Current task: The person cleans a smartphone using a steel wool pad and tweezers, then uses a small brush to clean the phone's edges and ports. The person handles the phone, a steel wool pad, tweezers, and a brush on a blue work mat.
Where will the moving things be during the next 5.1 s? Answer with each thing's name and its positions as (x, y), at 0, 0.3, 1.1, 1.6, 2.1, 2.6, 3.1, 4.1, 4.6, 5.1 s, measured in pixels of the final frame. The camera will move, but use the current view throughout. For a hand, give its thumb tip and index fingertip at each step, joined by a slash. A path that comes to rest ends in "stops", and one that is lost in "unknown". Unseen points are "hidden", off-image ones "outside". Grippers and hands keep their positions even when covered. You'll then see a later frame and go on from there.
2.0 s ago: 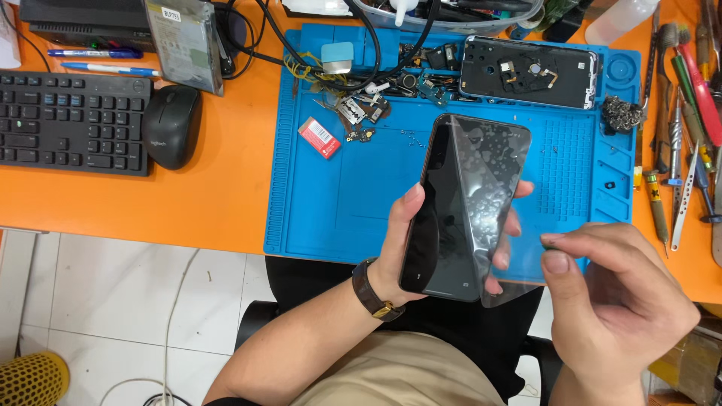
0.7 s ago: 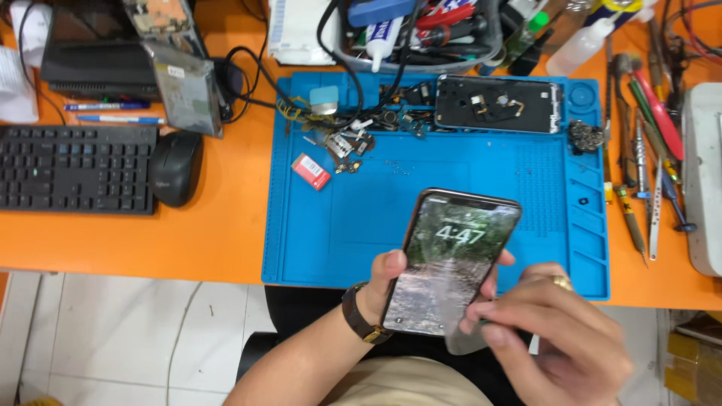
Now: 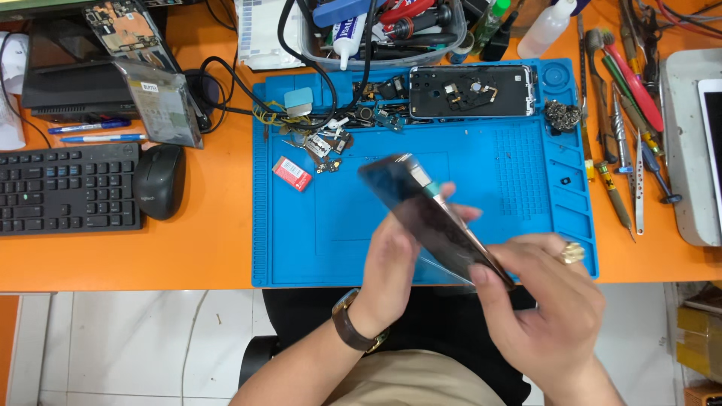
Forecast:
gold-edged smartphone: (438, 223) (446, 232) (524, 277) (503, 285) (448, 260) (451, 280) (449, 286) (470, 256) (469, 255) (447, 272)
left hand: (399, 236)/(452, 189) (437, 239)/(462, 195) (473, 275)/(474, 212) (456, 269)/(467, 215) (471, 325)/(454, 279) (464, 332)/(458, 310) (457, 336)/(450, 308) (420, 291)/(399, 274) (424, 288)/(401, 272) (481, 315)/(450, 289)
right hand: (481, 261)/(481, 259) (494, 262)/(489, 262) (481, 251)/(482, 236) (474, 267)/(472, 241) (496, 251)/(480, 245) (503, 250)/(497, 248) (504, 251)/(494, 254) (567, 242)/(549, 252) (554, 248)/(551, 248) (507, 262)/(501, 247)

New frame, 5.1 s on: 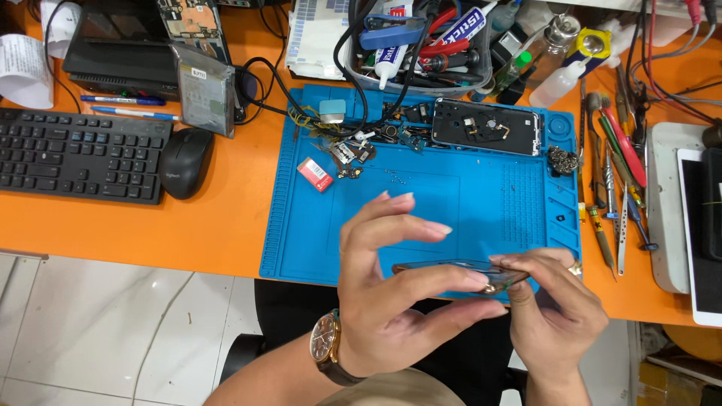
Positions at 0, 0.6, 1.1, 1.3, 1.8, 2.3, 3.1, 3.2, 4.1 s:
gold-edged smartphone: (460, 274) (470, 280) (490, 284) (495, 277) (532, 290) (522, 283) (434, 263) (436, 259) (427, 258)
left hand: (497, 305)/(475, 278) (505, 317)/(500, 303) (538, 336)/(539, 341) (518, 336)/(469, 295) (453, 315)/(443, 334) (447, 322)/(453, 332) (442, 255)/(450, 247) (451, 247)/(452, 243) (454, 253)/(455, 225)
right hand: (509, 275)/(504, 263) (502, 270)/(501, 262) (511, 276)/(503, 254) (541, 258)/(539, 252) (594, 311)/(601, 315) (596, 321)/(592, 302) (458, 268)/(457, 244) (498, 239)/(482, 222) (586, 76)/(582, 44)

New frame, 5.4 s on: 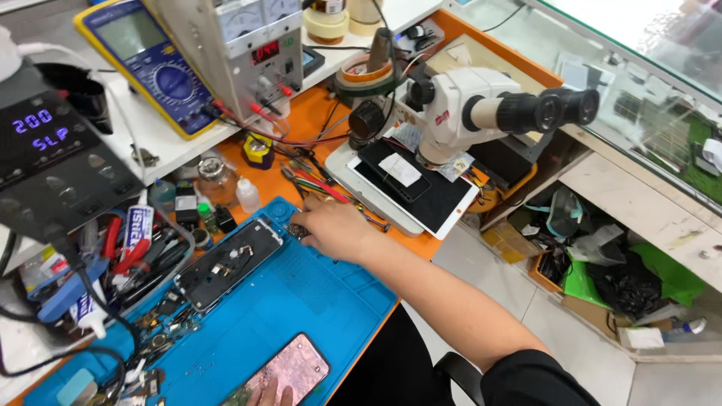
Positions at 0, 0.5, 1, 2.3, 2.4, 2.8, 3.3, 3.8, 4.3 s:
steel wool pad: (299, 229) (312, 215) (285, 313) (226, 355) (226, 359) (231, 359) (230, 351) (246, 354) (246, 357)
silver metal tweezers: (358, 246) (358, 246) (358, 246) (353, 230) (359, 228) (346, 244) (317, 281) (286, 332) (280, 330)
left hand: outside/(286, 381) outside/(261, 400) (291, 346)/(270, 295) (252, 365)/(219, 337) (254, 370)/(220, 341) (255, 370)/(221, 338) (256, 355)/(221, 335) (265, 356)/(232, 338) (267, 356)/(233, 339)
right hand: (302, 246)/(291, 221) (312, 223)/(305, 213) (289, 316)/(278, 302) (368, 240)/(370, 232) (373, 235)/(379, 231) (405, 224)/(392, 227) (338, 286)/(324, 265) (289, 333)/(301, 314) (281, 324)/(294, 314)

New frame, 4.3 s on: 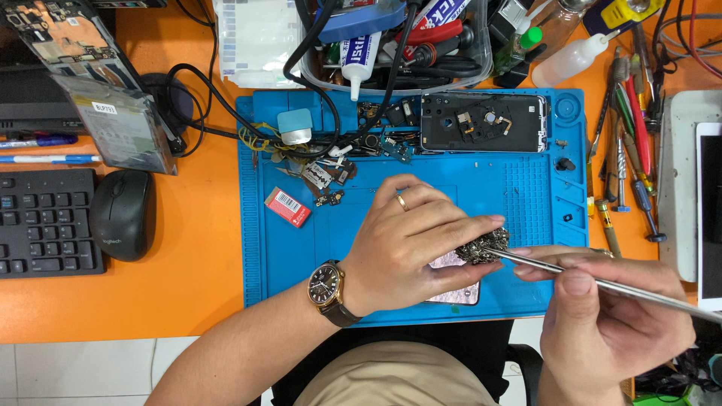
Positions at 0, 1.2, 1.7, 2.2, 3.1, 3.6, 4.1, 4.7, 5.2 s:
steel wool pad: (483, 245) (476, 247) (475, 243) (477, 258) (481, 263) (480, 273) (484, 271) (494, 270) (447, 218)
silver metal tweezers: (604, 284) (557, 312) (511, 315) (551, 347) (597, 333) (584, 357) (582, 356) (699, 337) (586, 255)
left hand: (501, 263)/(497, 221) (499, 275)/(493, 222) (493, 273)/(489, 220) (501, 286)/(493, 230) (488, 275)/(489, 237) (499, 281)/(489, 247) (496, 283)/(493, 245) (514, 284)/(506, 245) (475, 235)/(452, 191)
right hand: (574, 263)/(575, 258) (568, 310)/(517, 279) (506, 336)/(507, 325) (557, 363)/(543, 356) (595, 329)/(602, 301) (588, 345)/(518, 332) (606, 380)/(539, 322) outside/(636, 304) (569, 242)/(565, 245)

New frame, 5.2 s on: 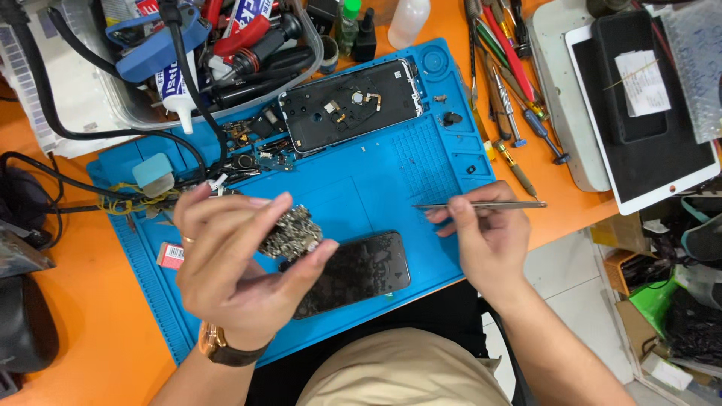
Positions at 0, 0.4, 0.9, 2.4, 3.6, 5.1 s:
steel wool pad: (291, 233) (294, 218) (309, 218) (318, 224) (353, 262) (347, 250)
silver metal tweezers: (483, 205) (471, 186) (466, 182) (462, 180) (486, 289) (463, 283)
left hand: (329, 240)/(287, 205) (331, 223)/(292, 191) (345, 227)/(310, 193) (351, 232)/(319, 199) (362, 249)/(352, 241) (371, 269)/(349, 229)
right hand: (457, 200)/(459, 203) (441, 180)/(444, 183) (436, 177)/(443, 179) (434, 173)/(440, 178) (470, 288)/(470, 264) (433, 282)/(445, 249)

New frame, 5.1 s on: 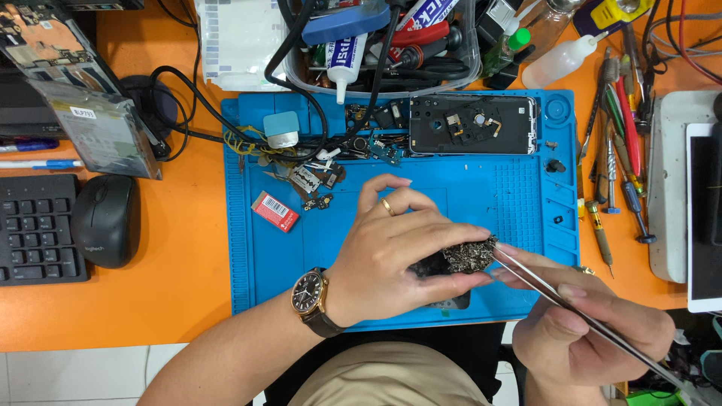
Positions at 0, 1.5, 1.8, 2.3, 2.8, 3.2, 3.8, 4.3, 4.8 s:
steel wool pad: (469, 255) (474, 246) (479, 245) (476, 244) (473, 243) (460, 218) (430, 183) (421, 175) (444, 208)
silver metal tweezers: (589, 321) (594, 335) (595, 324) (609, 301) (607, 290) (637, 269) (515, 228) (516, 228) (596, 268)
left hand: (487, 279)/(482, 236) (477, 284)/(483, 227) (477, 289)/(489, 221) (478, 271)/(475, 225) (477, 270)/(474, 224) (465, 244)/(461, 204) (440, 202)/(427, 168) (435, 191)/(418, 160) (463, 226)/(450, 198)
right hand: (561, 311)/(568, 284) (569, 324)/(562, 295) (576, 318)/(574, 290) (589, 294)/(595, 277) (587, 285)/(595, 267) (652, 280)/(652, 258) (487, 221)/(488, 218) (487, 220)/(486, 221) (565, 256)/(561, 244)

